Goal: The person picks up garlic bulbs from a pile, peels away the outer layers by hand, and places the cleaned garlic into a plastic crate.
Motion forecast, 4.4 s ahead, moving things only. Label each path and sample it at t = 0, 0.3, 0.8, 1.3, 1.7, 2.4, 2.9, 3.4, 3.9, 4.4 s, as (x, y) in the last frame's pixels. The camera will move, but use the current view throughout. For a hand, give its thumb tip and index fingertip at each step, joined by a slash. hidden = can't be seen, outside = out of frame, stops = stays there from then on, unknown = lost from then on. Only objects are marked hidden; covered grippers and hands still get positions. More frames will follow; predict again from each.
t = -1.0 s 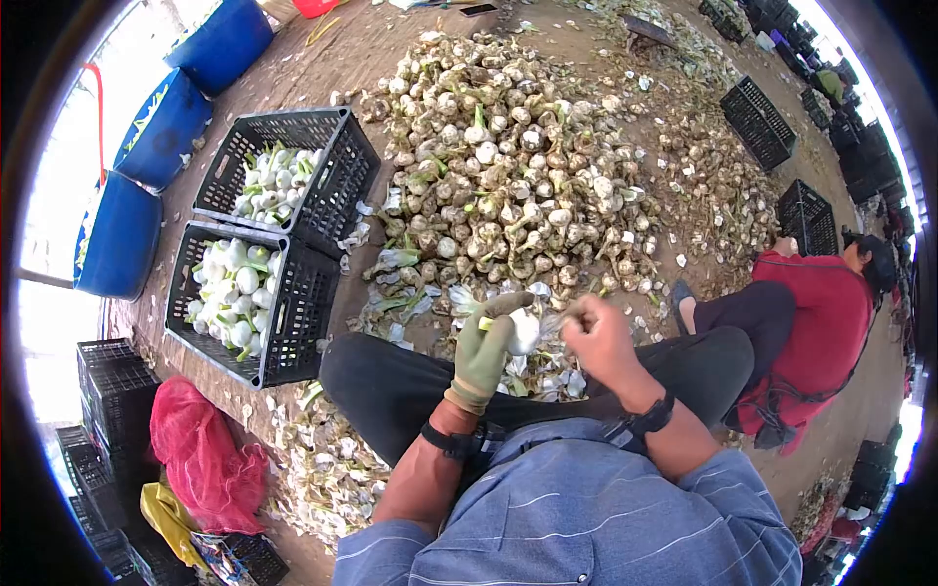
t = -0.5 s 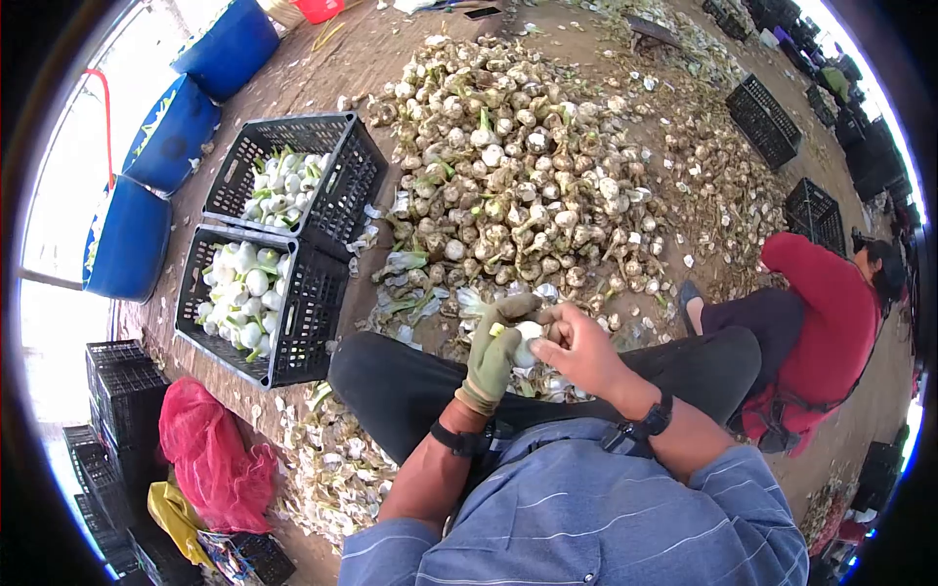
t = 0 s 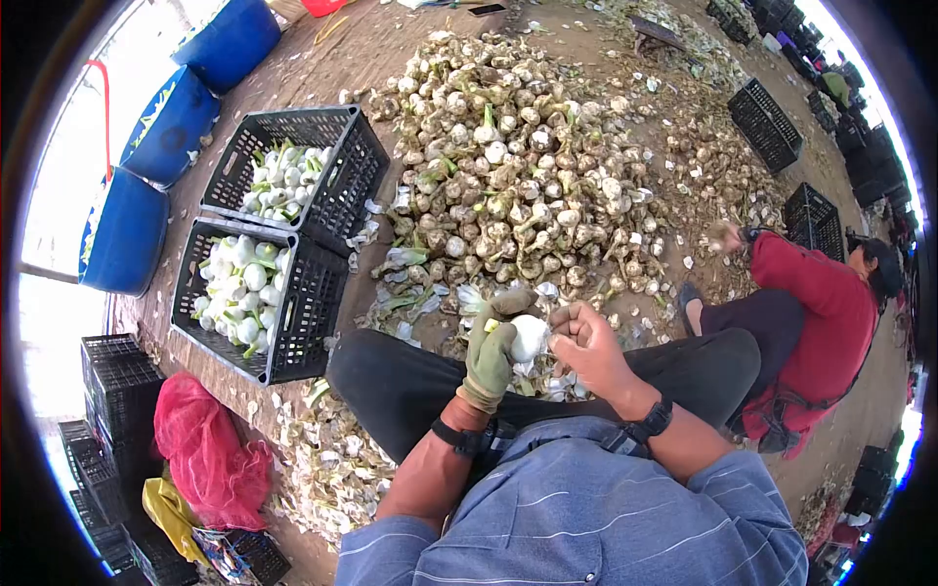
white garlic bulb: (528, 337) (517, 337) (505, 320) (503, 320) (498, 317) hidden hidden hidden hidden hidden
white garlic bulb with green stem: hidden hidden hidden hidden hidden hidden hidden hidden (390, 151) (528, 280)
left hand: (510, 329)/(523, 299) (506, 320)/(523, 300) (485, 303)/(511, 296) (486, 302)/(508, 297) (473, 300)/(497, 293) (266, 193)/(265, 181) (298, 160)/(300, 155) (300, 174)/(297, 171) (356, 142)/(353, 145) (511, 279)/(514, 259)
right hand: (551, 337)/(550, 323) (552, 334)/(549, 336) (551, 331)/(552, 306) (530, 323)/(532, 318) (545, 340)/(542, 333) (542, 337)/(546, 330) (552, 315)/(556, 314) (558, 307)/(559, 305) (451, 209)/(460, 167) (540, 304)/(527, 272)

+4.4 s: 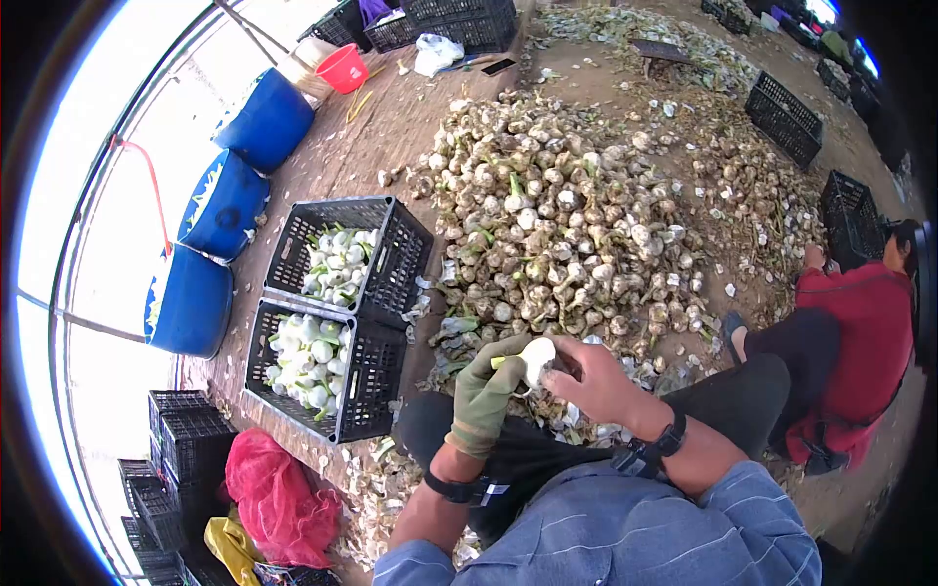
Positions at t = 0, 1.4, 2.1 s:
white garlic bulb with green stem: (536, 359) (317, 260) hidden
left hand: (519, 362)/(525, 342) (313, 286)/(328, 285) (544, 317)/(538, 309)
right hand: (545, 380)/(540, 349) (627, 368)/(625, 369) (607, 344)/(608, 339)

